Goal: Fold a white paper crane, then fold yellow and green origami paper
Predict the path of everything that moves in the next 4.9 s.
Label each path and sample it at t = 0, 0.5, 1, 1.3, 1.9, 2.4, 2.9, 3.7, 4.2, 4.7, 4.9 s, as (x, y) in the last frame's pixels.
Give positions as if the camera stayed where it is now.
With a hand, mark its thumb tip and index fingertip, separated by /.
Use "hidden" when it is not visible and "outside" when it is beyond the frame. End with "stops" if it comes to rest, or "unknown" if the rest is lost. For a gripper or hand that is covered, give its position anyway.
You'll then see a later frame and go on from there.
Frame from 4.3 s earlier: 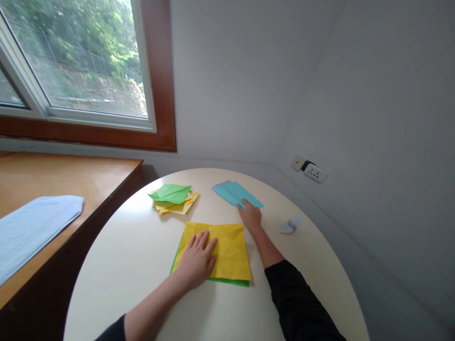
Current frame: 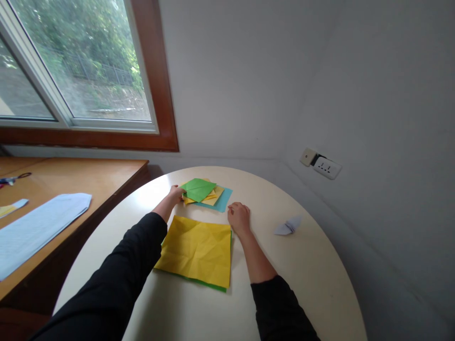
yellow origami sheet: (197, 249) (197, 249) (197, 249) (197, 249) (202, 244) (216, 225) (219, 225) (190, 216) (193, 270) (190, 249) (188, 247)
green origami sheet: (206, 284) (206, 284) (206, 284) (206, 284) (210, 278) (207, 252) (201, 243) (224, 212) (221, 215) stops
right hand: (231, 209)/(227, 208) (232, 210)/(226, 209) (232, 210)/(226, 209) (233, 209)/(228, 207) (232, 224)/(231, 218) (235, 225)/(240, 210) (235, 222)/(246, 211) (227, 229)/(223, 221) (230, 254)/(211, 243) (212, 264)/(211, 266) (210, 250)/(214, 263)

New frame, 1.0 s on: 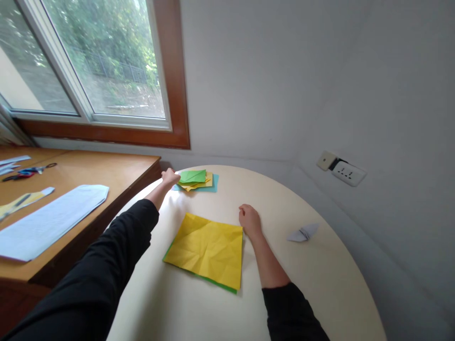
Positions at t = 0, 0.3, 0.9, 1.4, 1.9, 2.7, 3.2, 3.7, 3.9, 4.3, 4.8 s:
yellow origami sheet: (208, 248) (208, 248) (214, 240) (228, 223) (232, 223) (204, 213) (205, 266) (203, 247) (200, 244) stops
green origami sheet: (210, 281) (210, 281) (220, 276) (218, 251) (212, 242) (235, 213) (232, 215) stops
left hand: (185, 173)/(181, 169) (207, 221)/(209, 207) (215, 276)/(218, 240) (219, 245)/(220, 221) (212, 238)/(221, 220) (188, 232)/(200, 219) (188, 277)/(199, 264) (186, 265)/(192, 266) (186, 255)/(188, 257) (181, 250)/(177, 224) (207, 284)/(210, 257)
right hand: (243, 210)/(237, 209) (244, 210)/(238, 207) (244, 225)/(242, 219) (246, 227)/(252, 211) (248, 224)/(259, 213) (237, 230)/(233, 221) (241, 255)/(221, 243) (223, 264)/(222, 265) (221, 249)/(224, 263) (219, 248)/(217, 237) (221, 249)/(215, 238)

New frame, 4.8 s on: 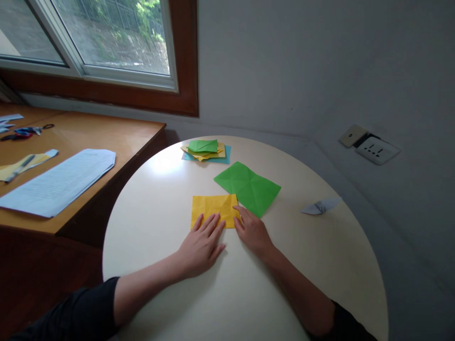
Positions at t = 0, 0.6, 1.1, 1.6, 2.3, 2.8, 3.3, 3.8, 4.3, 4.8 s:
yellow origami sheet: (215, 210) (213, 213) (215, 211) (215, 212) (219, 218) (219, 222) (220, 223) (218, 218) (216, 227) (219, 227)
left hand: (225, 246)/(226, 224) (217, 235)/(220, 224) (214, 229)/(217, 231) (214, 233)/(214, 238) (212, 233)/(217, 232) (206, 225)/(207, 232) (205, 222)/(206, 227) (213, 235)/(218, 230) (208, 242)/(220, 231) (211, 247)/(225, 230)
right hand: (237, 218)/(231, 207) (225, 236)/(220, 223) (225, 233)/(222, 228) (230, 230)/(226, 231) (232, 234)/(229, 233) (236, 226)/(236, 232) (235, 228)/(236, 230) (230, 232)/(227, 235) (241, 217)/(236, 215) (250, 194)/(251, 180)

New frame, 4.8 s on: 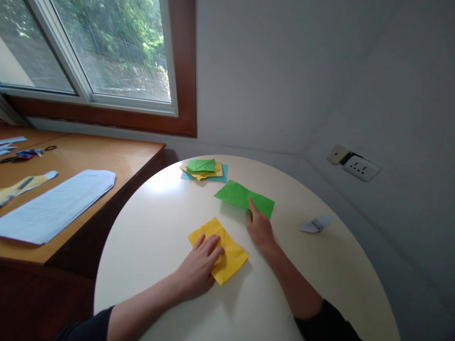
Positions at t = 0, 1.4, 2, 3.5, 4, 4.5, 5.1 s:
yellow origami sheet: (219, 249) (224, 237) (224, 231) (231, 242) (244, 252) stops
green origami sheet: (245, 199) (214, 170) stops
left hand: (211, 272)/(225, 252) (223, 254)/(238, 237) (220, 253)/(234, 231) (228, 263)/(243, 244) (252, 298)/(244, 279) (245, 314)/(248, 273) (234, 311)/(240, 283)
right hand: (248, 212)/(249, 198) (223, 183)/(220, 174) (240, 205)/(232, 198) (249, 254)/(247, 253) (256, 242)/(256, 247) (251, 235)/(250, 241) (247, 236)/(247, 242)

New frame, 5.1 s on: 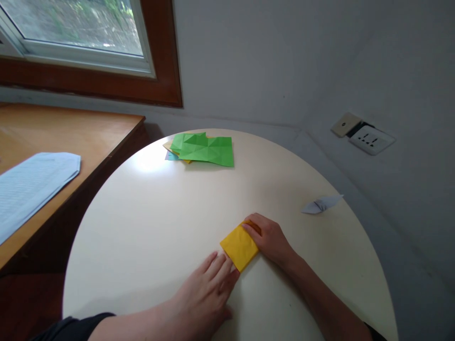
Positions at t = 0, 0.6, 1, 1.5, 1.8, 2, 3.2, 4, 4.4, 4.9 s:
yellow origami sheet: (240, 246) (240, 248) (240, 248) (240, 247) (242, 244) (242, 244) (245, 241) (252, 247) (246, 244) (242, 235)
left hand: (233, 310)/(239, 277) (231, 306)/(241, 274) (236, 311)/(240, 274) (237, 307)/(239, 265) (237, 308)/(238, 265) (238, 307)/(241, 266) (244, 292)/(253, 260) (237, 265)/(238, 236) (234, 261)/(234, 250) (235, 266)/(243, 249)
right hand: (245, 224)/(245, 230) (245, 224)/(246, 230) (245, 224)/(245, 230) (244, 224)/(244, 230) (250, 221)/(245, 215) (251, 221)/(246, 216) (252, 245)/(255, 221) (269, 229)/(264, 220) (259, 243)/(263, 217) (266, 243)/(252, 233)

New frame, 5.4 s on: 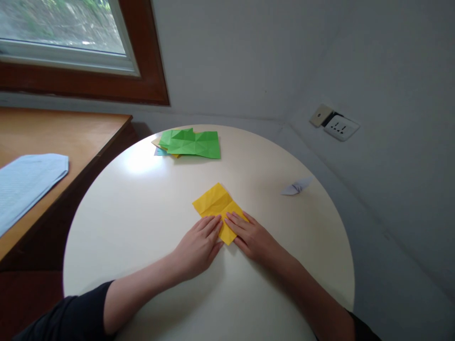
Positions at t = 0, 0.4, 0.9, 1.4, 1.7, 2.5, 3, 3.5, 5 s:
yellow origami sheet: (221, 211) (222, 207) (218, 201) stops
left hand: (222, 242)/(224, 224) (216, 243)/(219, 225) (212, 241)/(220, 224) (213, 242)/(219, 222) (211, 242)/(219, 222) (212, 241)/(219, 221) (212, 240)/(219, 221) (211, 240)/(219, 221) (220, 242)/(224, 226)
right hand: (234, 235)/(220, 221) (238, 229)/(225, 220) (231, 215)/(230, 221) (229, 209)/(232, 217) (229, 208)/(231, 216) (229, 209)/(231, 215) (229, 208)/(231, 214) (230, 208)/(230, 214) (230, 209)/(229, 205)

